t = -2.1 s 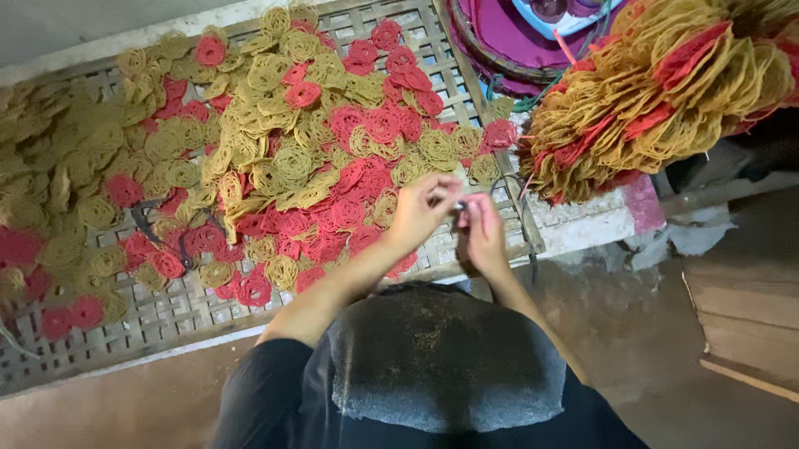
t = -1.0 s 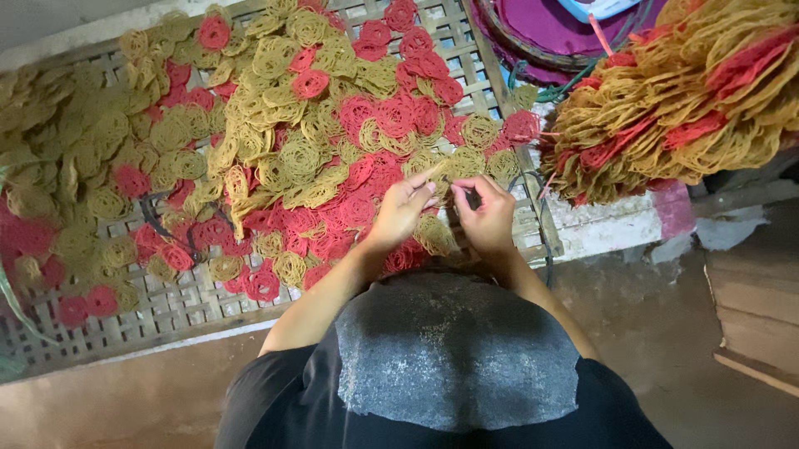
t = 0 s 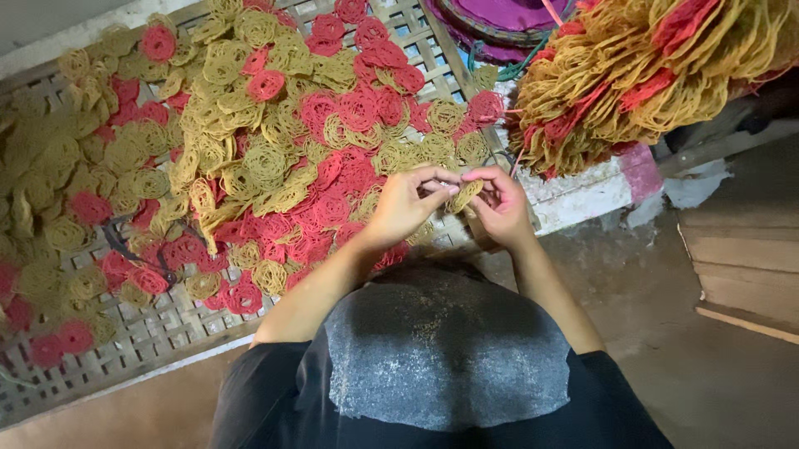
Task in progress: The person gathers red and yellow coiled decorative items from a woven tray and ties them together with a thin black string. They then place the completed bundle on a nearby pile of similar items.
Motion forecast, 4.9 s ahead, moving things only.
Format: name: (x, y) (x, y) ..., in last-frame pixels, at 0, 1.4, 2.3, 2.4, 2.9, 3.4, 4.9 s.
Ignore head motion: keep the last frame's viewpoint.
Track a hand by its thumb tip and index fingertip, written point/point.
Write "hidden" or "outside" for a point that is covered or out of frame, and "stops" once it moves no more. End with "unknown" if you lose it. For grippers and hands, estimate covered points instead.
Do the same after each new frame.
thin black string: (502, 168) (502, 185) (502, 186) (503, 184) (487, 170) (488, 170) (502, 184)
yellow coiled ring: hidden (418, 187) (436, 185) (437, 188) (467, 195) (464, 195) hidden
left hand: (454, 192)/(459, 182) (403, 180)/(418, 162) (426, 198)/(432, 183) (429, 196)/(432, 187) (433, 179)/(443, 171) (420, 187)/(426, 164) (414, 179)/(422, 163)
right hand: (469, 196)/(470, 179) (436, 200)/(438, 199) (441, 194)/(444, 192) (442, 194)/(447, 191) (484, 195)/(477, 188) (481, 184)/(475, 193) (449, 190)/(446, 213)

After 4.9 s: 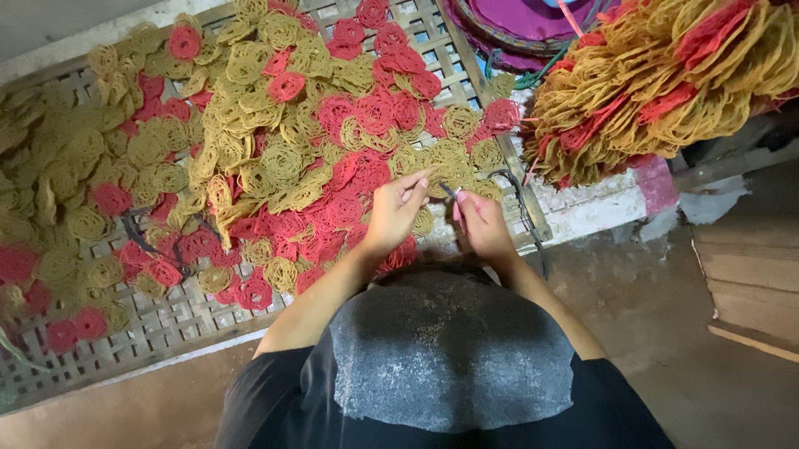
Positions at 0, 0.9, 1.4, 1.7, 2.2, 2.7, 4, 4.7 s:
thin black string: (514, 192) (514, 186) (516, 195) (516, 195) (527, 218) (494, 211) (516, 199) (508, 189)
yellow coiled ring: (427, 178) (434, 181) (433, 174) (447, 181) (466, 191) (484, 199) (479, 203) hidden
yellow coiled ring: hidden hidden hidden hidden hidden hidden (447, 158) (432, 174)
left hand: (426, 183)/(435, 168) (432, 191)/(431, 168) (433, 193)/(440, 161) (440, 198)/(452, 170) (453, 195)/(465, 179) (472, 198)/(479, 190) (452, 179)/(460, 168) (434, 170)/(441, 159)
right hand: (461, 195)/(456, 218) (466, 197)/(461, 184) (448, 197)/(452, 199) (449, 196)/(449, 198) (473, 188)/(477, 187) (484, 195)/(493, 184) (480, 242)/(468, 235) (450, 198)/(457, 225)

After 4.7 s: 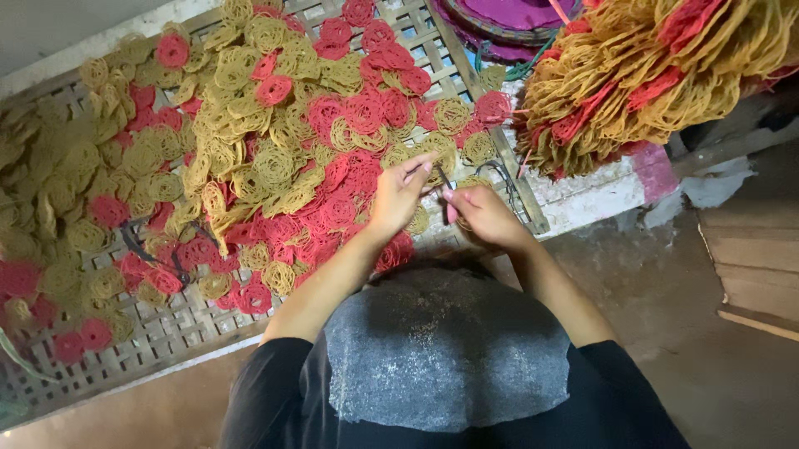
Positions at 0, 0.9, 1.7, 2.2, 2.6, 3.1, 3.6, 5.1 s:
yellow coiled ring: (427, 171) (472, 192) (469, 202) hidden hidden hidden hidden hidden
yellow coiled ring: hidden hidden hidden (416, 197) (422, 184) (431, 186) (466, 191) hidden
left hand: (428, 167)/(436, 154) (453, 203)/(468, 191) (473, 192)/(479, 181) (415, 211)/(426, 192) (410, 182)/(418, 175) (422, 189)/(431, 180) (450, 197)/(456, 186) (394, 144)/(405, 135)
right hand: (446, 194)/(454, 221) (458, 208)/(465, 229) (507, 188)/(498, 165) (468, 197)/(457, 187) (450, 196)/(449, 194) (447, 195)/(448, 195) (486, 182)/(484, 166) (448, 185)/(449, 183)

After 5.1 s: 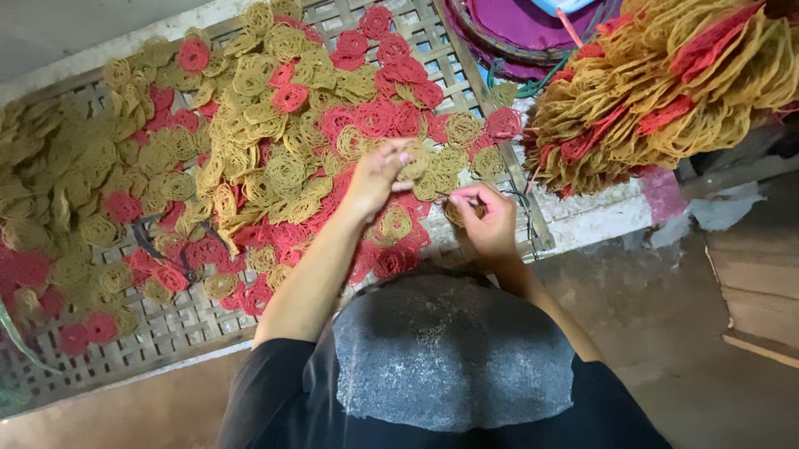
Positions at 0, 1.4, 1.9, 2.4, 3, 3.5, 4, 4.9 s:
yellow coiled ring: (413, 162) (460, 207) hidden hidden hidden hidden hidden hidden
yellow coiled ring: hidden hidden (414, 158) (430, 181) (449, 196) (461, 209) (457, 206) hidden
left hand: (404, 154)/(414, 145) (417, 168)/(433, 144) (397, 161)/(400, 150) (425, 184)/(427, 173) (438, 197)/(445, 187) (464, 188)/(471, 179) (429, 191)/(433, 176) (412, 166)/(427, 167)
right hand: (455, 197)/(456, 195) (473, 190)/(460, 190) (448, 190)/(448, 188) (445, 192)/(448, 191) (455, 195)/(460, 195) (479, 193)/(474, 181) (475, 187)/(464, 191) (442, 195)/(441, 197)

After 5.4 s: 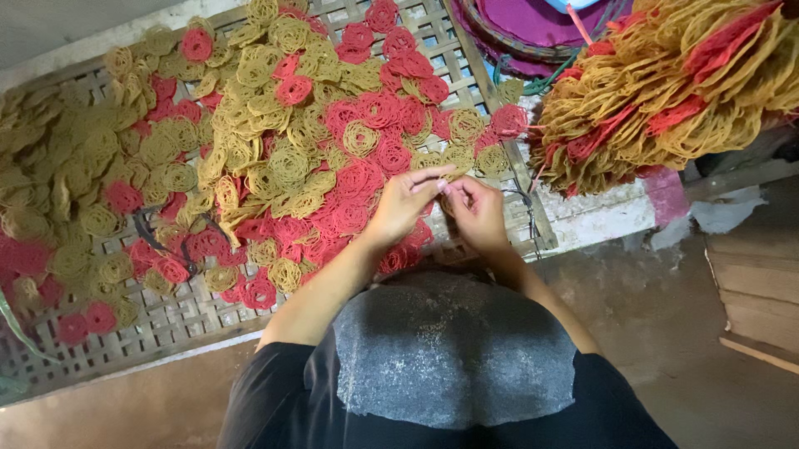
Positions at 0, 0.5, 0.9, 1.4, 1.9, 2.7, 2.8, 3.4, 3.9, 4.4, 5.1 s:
thin black string: (526, 206) (529, 211) (530, 216) (527, 212) (527, 213) (498, 192) (504, 197) (481, 193) (413, 202) (413, 200) (449, 218)
yellow coiled ring: (449, 176) (460, 197) (462, 201) hidden hidden hidden hidden hidden hidden hidden hidden
yellow coiled ring: hidden hidden hidden (444, 156) (451, 146) (467, 203) (466, 203) (443, 203) (446, 202) (454, 200) (463, 197)
left hand: (440, 185)/(452, 169) (454, 178)/(469, 169) (446, 167)/(463, 140) (424, 158)/(437, 143) (437, 147)/(448, 144) (428, 201)/(441, 200) (424, 205)/(437, 208) (408, 197)/(416, 208) (412, 197)/(422, 208) (418, 195)/(429, 208) (437, 203)/(445, 210)
right hand: (447, 188)/(447, 193) (472, 188)/(469, 181) (482, 181)/(468, 182) (462, 186)/(463, 183) (467, 188)/(466, 189) (510, 183)/(504, 173) (522, 203)/(514, 195) (472, 215)/(469, 197) (469, 205)/(474, 193) (455, 219)/(485, 181) (458, 215)/(464, 205)

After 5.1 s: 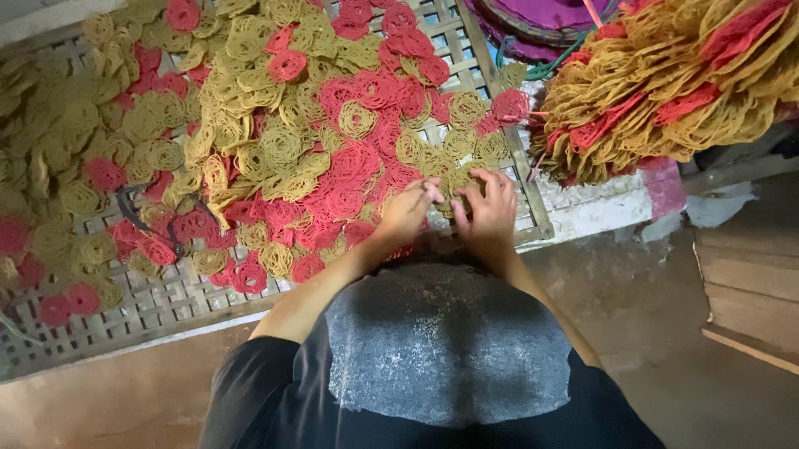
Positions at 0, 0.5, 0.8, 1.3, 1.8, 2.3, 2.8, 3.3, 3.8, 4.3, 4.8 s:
thin black string: (444, 206) (447, 199) (439, 180) (443, 170) (423, 183) (427, 177) (436, 171) (462, 180) (441, 188) (443, 190) (467, 174)
red coiled ring: hidden hidden hidden (361, 145) (420, 162) (423, 159) (449, 176) (451, 197) hidden hidden hidden
red coiled ring: hidden hidden hidden hidden hidden hidden hidden hidden (395, 162) (413, 172) (451, 184)
left hand: (433, 191)/(441, 197) (440, 188)/(445, 175) (372, 136)/(367, 104) (351, 150)/(351, 136) (406, 162)/(413, 154) (408, 166)/(417, 152) (432, 179)/(440, 170) (371, 183)/(361, 147) (385, 164)/(386, 148) (406, 180)/(411, 162) (435, 177)/(441, 170)
right hand: (454, 203)/(460, 193) (447, 209)/(449, 192) (436, 190)/(436, 187) (447, 178)/(440, 190) (429, 190)/(427, 205) (436, 183)/(430, 202) (457, 179)/(447, 165) (471, 180)/(463, 181) (424, 184)/(425, 184) (424, 184)/(428, 186) (469, 179)/(471, 166)

